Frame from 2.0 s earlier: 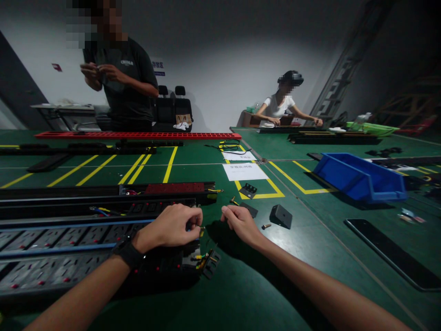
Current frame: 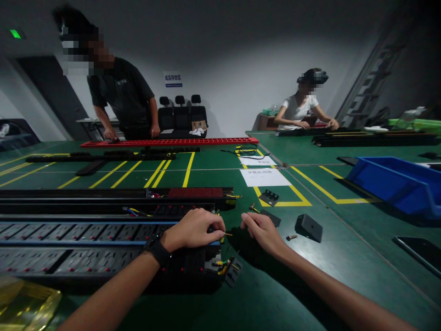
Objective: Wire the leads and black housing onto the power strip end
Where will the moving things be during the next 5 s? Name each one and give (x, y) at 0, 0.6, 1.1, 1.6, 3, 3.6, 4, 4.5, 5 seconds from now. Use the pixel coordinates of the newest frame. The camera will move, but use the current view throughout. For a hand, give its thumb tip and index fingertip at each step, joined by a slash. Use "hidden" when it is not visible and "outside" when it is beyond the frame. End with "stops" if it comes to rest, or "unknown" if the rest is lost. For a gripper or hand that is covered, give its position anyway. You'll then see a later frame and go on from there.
black end plate with terminal block: (272, 219) (272, 219) (272, 219) (272, 219) (272, 219) (272, 219) (268, 219) (264, 219) (254, 226)
right hand: (241, 213)/(243, 231) (241, 214)/(243, 231) (241, 214)/(243, 231) (241, 214)/(243, 231) (241, 214)/(243, 231) (239, 216)/(241, 233) (261, 214)/(264, 223) (268, 225)/(259, 223) (260, 237)/(257, 230)

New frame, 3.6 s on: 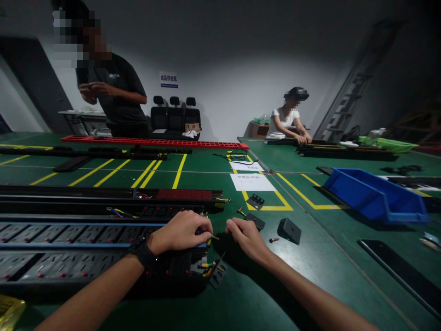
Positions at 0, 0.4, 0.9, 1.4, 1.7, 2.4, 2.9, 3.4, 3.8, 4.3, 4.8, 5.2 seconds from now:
black end plate with terminal block: (256, 222) (253, 222) (250, 223) (241, 229) (241, 230) (245, 224) (250, 225) (249, 231) (246, 232) (244, 234) (227, 239) (219, 240)
right hand: (227, 219)/(228, 236) (248, 218)/(250, 226) (253, 229)/(245, 226) (246, 240)/(243, 233) (247, 240)/(243, 235) (253, 225)/(249, 222) (255, 221)/(253, 222) (252, 229)/(246, 228) (250, 231)/(244, 230) (253, 242)/(248, 243) (239, 248)/(231, 247) (232, 255)/(221, 245)

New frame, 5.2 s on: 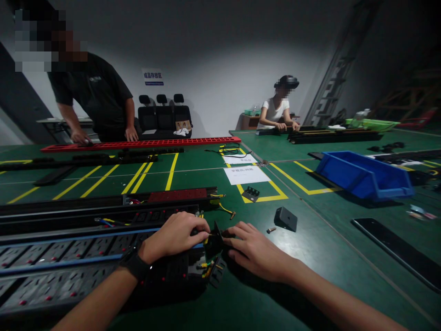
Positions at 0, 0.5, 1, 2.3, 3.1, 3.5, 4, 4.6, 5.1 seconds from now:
short yellow-green wire: (227, 211) (227, 211) (227, 211) (226, 209) (234, 225) stops
left hand: (207, 234)/(207, 237) (206, 235)/(206, 237) (205, 235)/(204, 236) (203, 233)/(201, 238) (203, 234)/(201, 237) (203, 234)/(200, 238) (190, 209)/(191, 204) (193, 213)/(193, 206) (194, 217)/(192, 214)
right hand: (231, 252)/(219, 243) (226, 253)/(213, 243) (225, 254)/(209, 243) (237, 230)/(230, 218) (241, 227)/(233, 225) (239, 228)/(230, 226) (238, 230)/(234, 234) stops

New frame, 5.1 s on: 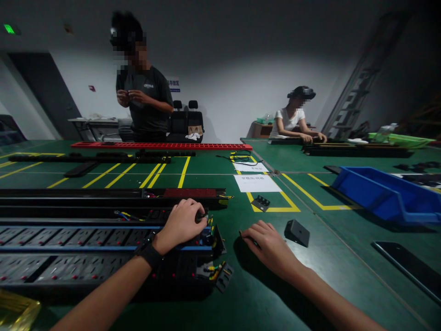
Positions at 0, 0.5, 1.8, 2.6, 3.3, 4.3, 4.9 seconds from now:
left hand: (203, 218)/(202, 215) (199, 218)/(200, 220) (206, 224)/(200, 228) (206, 223)/(200, 227) (206, 224)/(200, 226) (205, 230)/(202, 230) (194, 253)/(195, 255)
right hand: (247, 238)/(242, 240) (247, 237)/(242, 239) (247, 237)/(242, 240) (247, 237)/(242, 239) (255, 225)/(248, 223) (259, 226)/(262, 235) (278, 211)/(281, 223)

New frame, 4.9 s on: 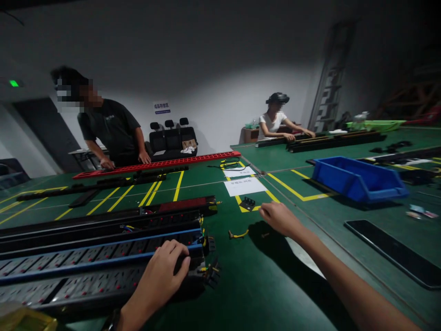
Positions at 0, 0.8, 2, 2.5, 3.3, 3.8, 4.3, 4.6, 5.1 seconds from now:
left hand: (187, 256)/(189, 259) (189, 252)/(190, 249) (193, 210)/(193, 214) (189, 223)/(188, 222) (186, 224)/(186, 224) (187, 224)/(191, 224) (188, 221)/(193, 223) (189, 222)/(193, 226) (203, 214)/(205, 212)
right hand: (261, 209)/(265, 220) (257, 222)/(256, 225) (215, 208)/(214, 208) (207, 217)/(204, 217) (210, 218)/(209, 217) (210, 218)/(208, 217) (210, 219)/(208, 218) (209, 219)/(208, 218) (202, 214)/(204, 215)

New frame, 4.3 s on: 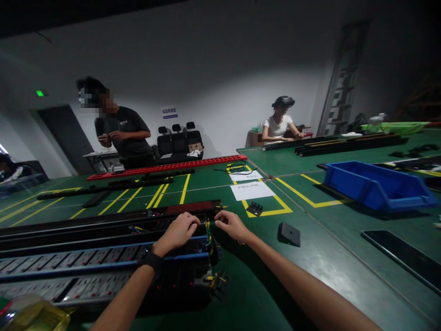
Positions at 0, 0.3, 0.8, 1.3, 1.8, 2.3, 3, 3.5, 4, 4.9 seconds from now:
left hand: (195, 223)/(199, 225) (195, 225)/(199, 228) (210, 217)/(211, 215) (203, 219)/(203, 220) (204, 222)/(203, 223) (205, 221)/(206, 223) (204, 222)/(205, 223) (205, 219)/(209, 221) (200, 262)/(199, 241) (190, 239)/(186, 229)
right hand: (216, 222)/(214, 221) (216, 222)/(214, 221) (208, 217)/(211, 218) (214, 213)/(215, 218) (214, 218)/(215, 224) (214, 220)/(213, 225) (214, 223)/(210, 224) (213, 225)/(210, 223) (216, 224)/(211, 221) (214, 221)/(209, 220)

